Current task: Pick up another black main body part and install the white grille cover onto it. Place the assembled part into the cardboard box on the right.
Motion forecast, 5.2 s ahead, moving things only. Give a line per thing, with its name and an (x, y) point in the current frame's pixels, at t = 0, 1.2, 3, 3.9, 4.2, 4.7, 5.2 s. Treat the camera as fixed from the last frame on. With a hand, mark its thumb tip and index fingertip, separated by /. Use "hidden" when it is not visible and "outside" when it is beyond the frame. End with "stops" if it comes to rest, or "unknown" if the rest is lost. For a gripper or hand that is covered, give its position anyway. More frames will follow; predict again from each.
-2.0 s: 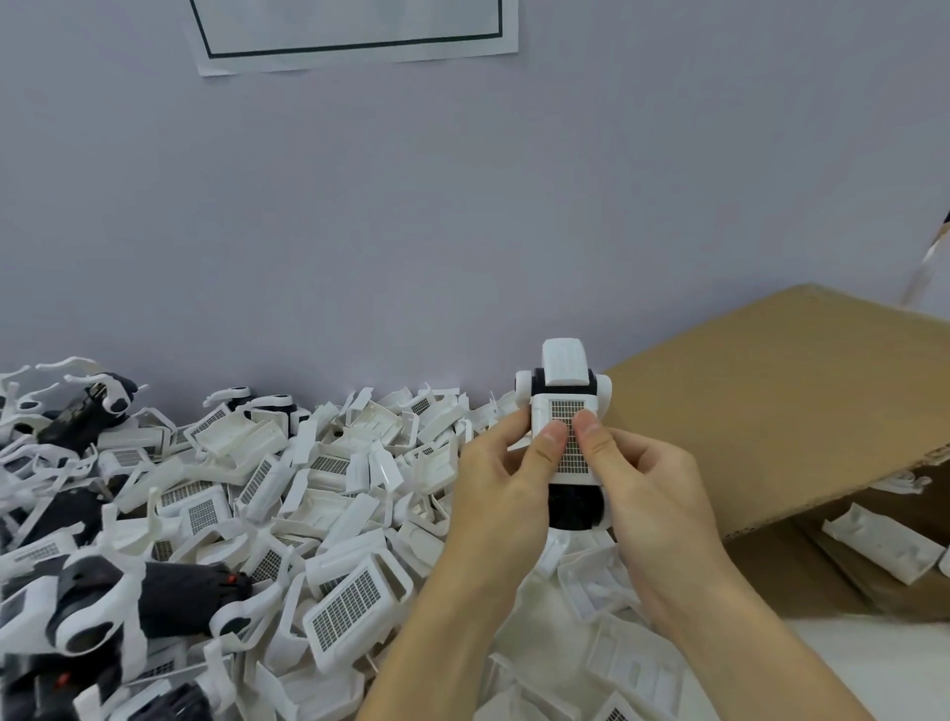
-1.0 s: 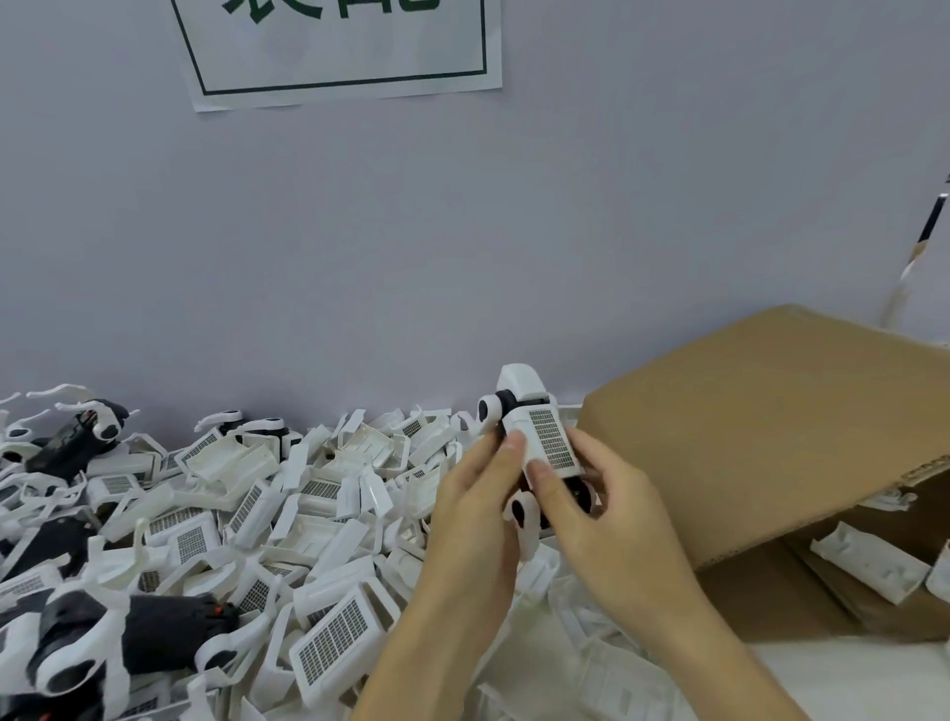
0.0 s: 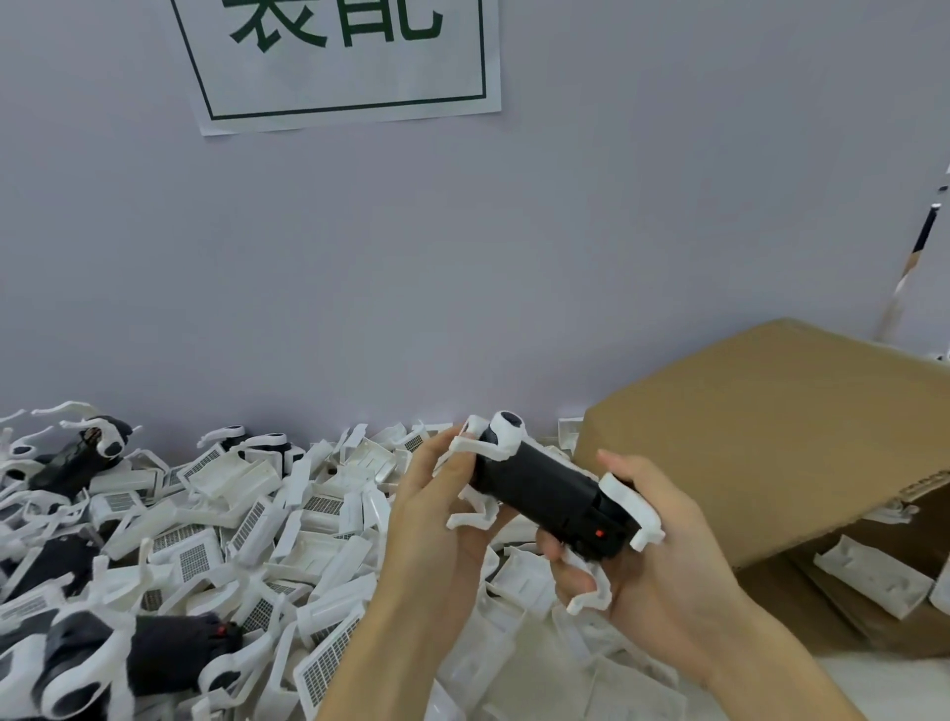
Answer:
black and white robot dog toy with grille cover: (546, 492) (613, 418) hidden hidden hidden hidden hidden
black robot dog body with white legs: (255, 447) (255, 447) (266, 462) (366, 387) (415, 406) (506, 440) (483, 475)
left hand: (476, 449)/(486, 432) (419, 431)/(454, 435) (272, 447)/(257, 441) (310, 360)/(337, 375) unknown
right hand: (592, 461)/(527, 497) (621, 441)/(610, 464) (612, 497)/(568, 497) (526, 506)/(498, 504) unknown

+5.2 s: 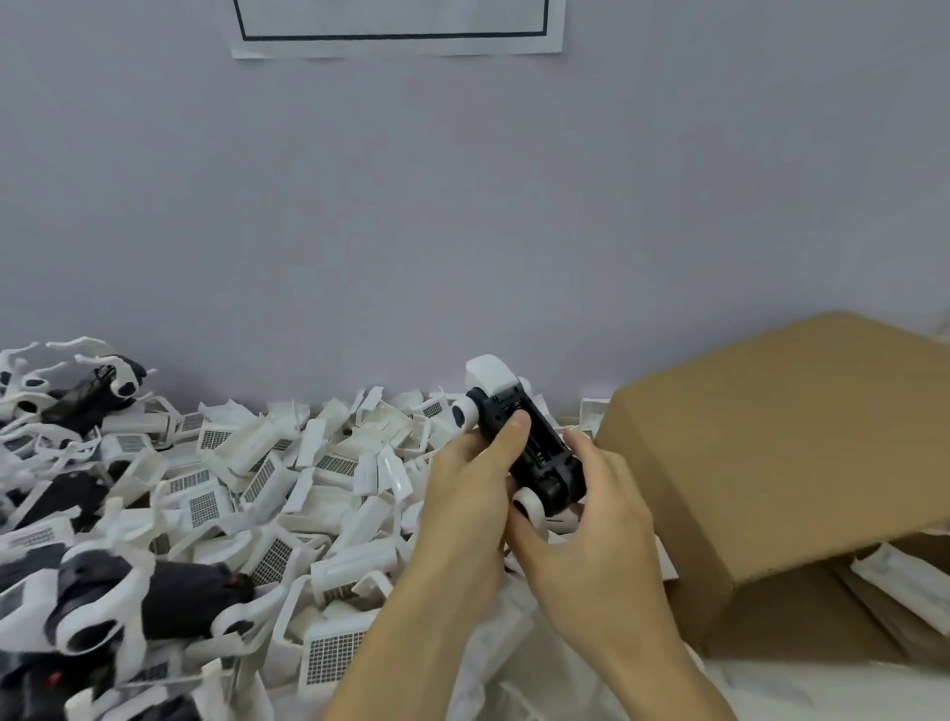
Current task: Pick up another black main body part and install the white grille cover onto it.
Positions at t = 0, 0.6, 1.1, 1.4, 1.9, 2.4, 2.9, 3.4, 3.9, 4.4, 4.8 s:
black robot dog body with white legs: (525, 443) (540, 438) (592, 469) (598, 462) (474, 434) (471, 427) (496, 428) (502, 428) stops
left hand: (527, 415)/(551, 422) (544, 433)/(552, 411) (564, 495)/(596, 480) (567, 495)/(610, 476) (440, 414)/(477, 414) (473, 392)/(507, 392) (471, 400)/(522, 403) (478, 403)/(524, 419) (480, 400)/(522, 410) (479, 401)/(523, 416) (480, 400)/(522, 406)
right hand: (500, 501)/(539, 426) (502, 512)/(512, 447) (553, 449)/(599, 398) (563, 439)/(613, 389) (610, 433)/(588, 409) (573, 473)/(534, 463) (545, 538)/(493, 413) (502, 478)/(501, 410) (503, 484)/(502, 416) (493, 482)/(498, 414) (504, 486)/(508, 416)

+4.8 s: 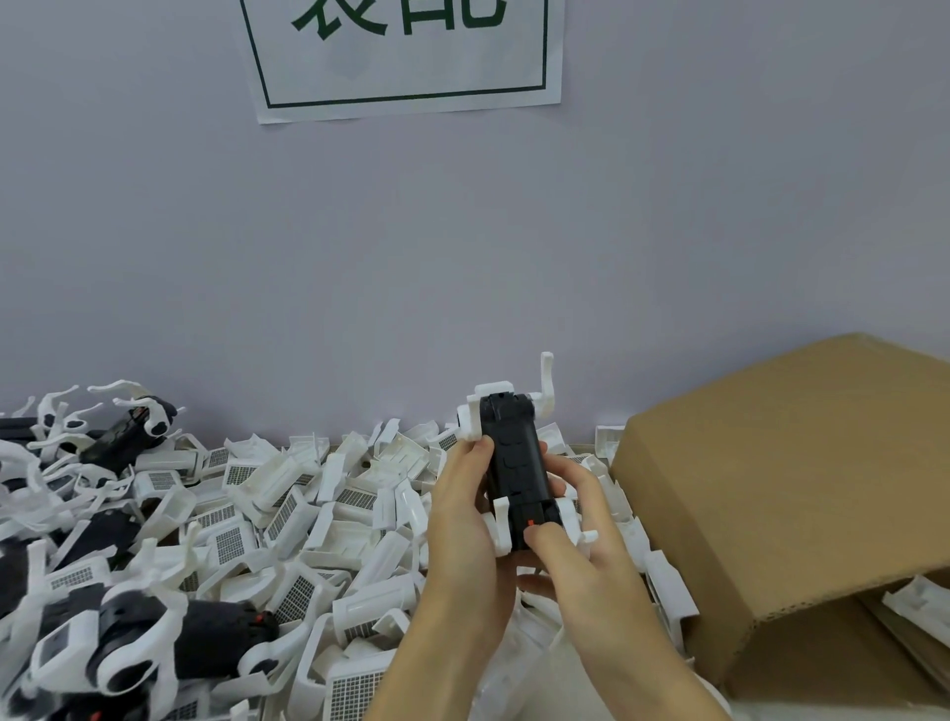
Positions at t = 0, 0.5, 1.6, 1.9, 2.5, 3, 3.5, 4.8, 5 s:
black robot dog body with white legs: (518, 468) (515, 471) (485, 457) (512, 455) (515, 467) (496, 465) (502, 465) (525, 466) (551, 475)
white grille cover: (563, 597) (563, 597) (563, 597) (563, 597) (563, 597) (563, 597) (556, 588) (591, 471) (577, 466)
left hand: (493, 437)/(534, 441) (495, 440)/(538, 446) (519, 437)/(486, 446) (492, 435)/(505, 441) (505, 432)/(552, 453) (490, 431)/(522, 448) (493, 429)/(532, 451) (500, 439)/(550, 459) (535, 454)/(568, 451)
right hand: (519, 521)/(520, 453) (510, 525)/(515, 458) (504, 524)/(491, 464) (529, 488)/(521, 459) (559, 481)/(529, 473) (587, 590)/(590, 569) (565, 550)/(570, 565) (578, 459)/(578, 473) (553, 457)/(562, 466)

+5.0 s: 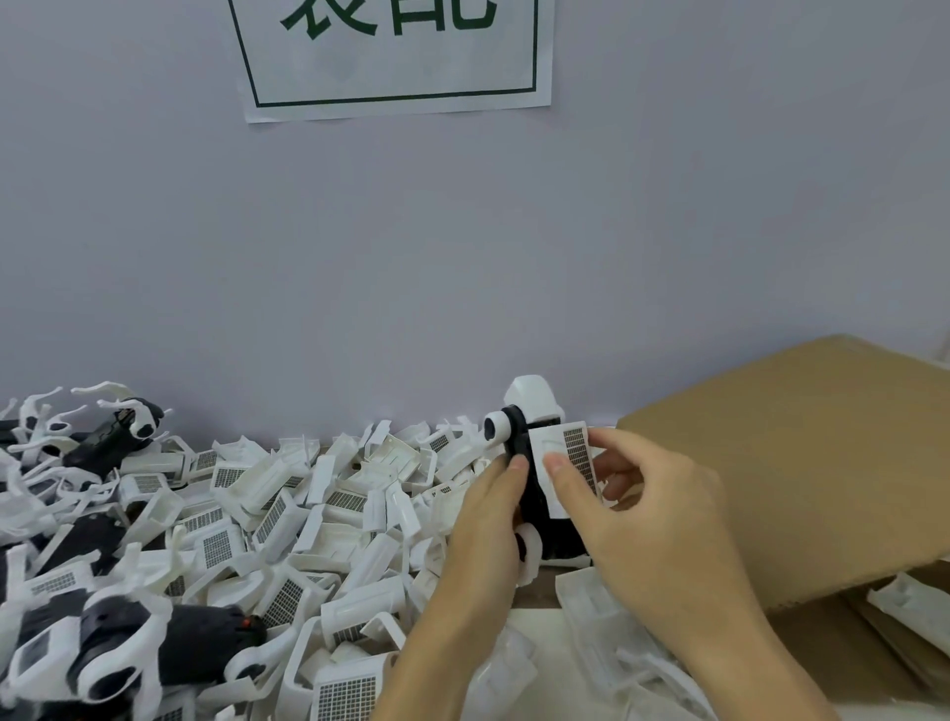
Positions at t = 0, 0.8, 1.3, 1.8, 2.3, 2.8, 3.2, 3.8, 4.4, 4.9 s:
black robot dog body with white legs: (540, 476) (551, 477) (544, 475) (550, 492) (549, 496) (538, 488) (542, 481) (557, 479) (537, 461) (570, 463)
white grille cover: (566, 467) (565, 471) (554, 475) (551, 491) (549, 493) (538, 482) (541, 472) (556, 467) (538, 449) (575, 448)
left hand: (524, 454)/(558, 451) (525, 460)/(554, 459) (522, 441)/(576, 458) (534, 447)/(575, 458) (537, 438)/(583, 477) (514, 422)/(554, 455) (533, 451)/(550, 462) (571, 481)/(557, 450) (541, 449)/(550, 442) (450, 438)/(458, 441)
right hand: (542, 458)/(551, 467) (541, 459)/(551, 478) (522, 467)/(537, 479) (567, 431)/(510, 489) (561, 433)/(515, 467) (536, 457)/(505, 484) (554, 458)/(522, 475) (577, 458)/(537, 467) (542, 473)/(527, 454) (596, 459)/(576, 457)

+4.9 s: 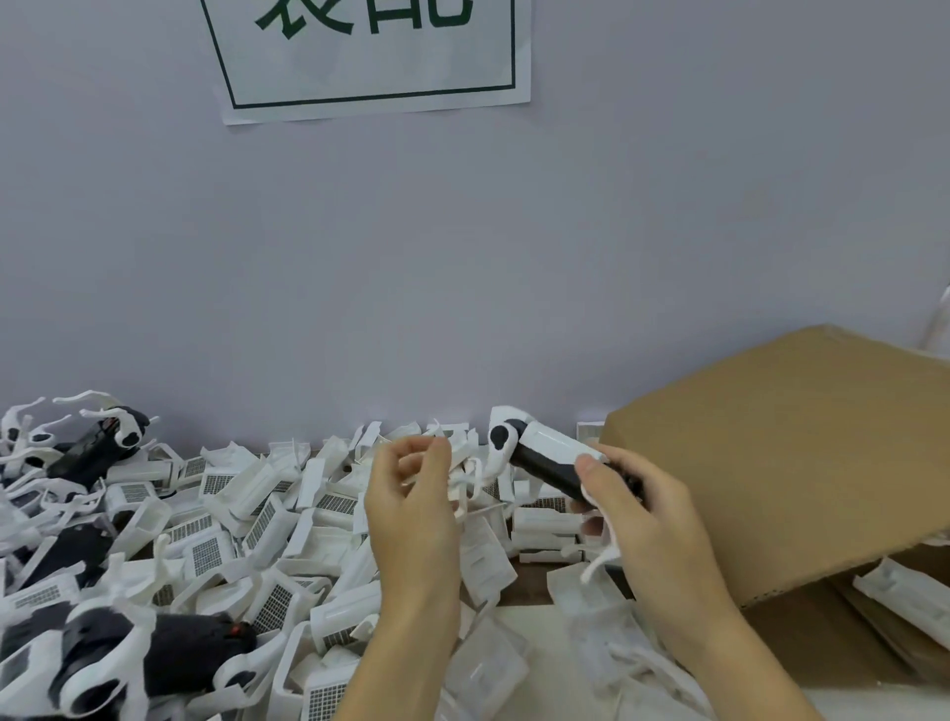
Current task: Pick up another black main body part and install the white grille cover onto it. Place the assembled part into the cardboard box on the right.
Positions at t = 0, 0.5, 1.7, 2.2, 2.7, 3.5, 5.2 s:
black robot dog body with white legs: (557, 459) (548, 488) (539, 478) (552, 462) (539, 463) (541, 489) hidden
white grille cover: (560, 444) (546, 469) (564, 461) (558, 450) (536, 453) (563, 478) hidden
left hand: (437, 438)/(445, 440) (469, 458)/(495, 438) (472, 427)/(488, 398) (460, 431)/(496, 446) (481, 416)/(506, 442) (499, 426)/(494, 422) unknown
right hand: (582, 455)/(563, 453) (583, 473)/(551, 471) (571, 480)/(532, 484) (579, 453)/(574, 433) (559, 470)/(564, 431) (545, 526)/(552, 513) unknown

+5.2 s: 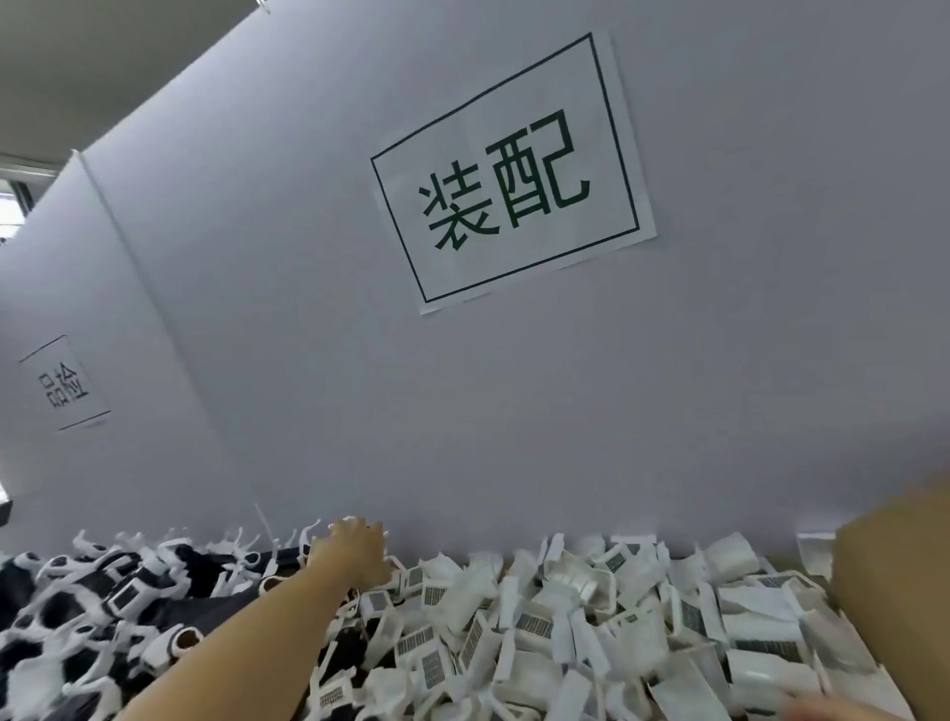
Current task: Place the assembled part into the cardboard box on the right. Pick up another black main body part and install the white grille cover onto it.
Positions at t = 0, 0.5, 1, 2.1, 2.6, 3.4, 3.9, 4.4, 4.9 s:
black robot dog body with white legs: hidden hidden hidden (757, 665) (735, 683) (749, 719) outside (693, 637) (726, 656)

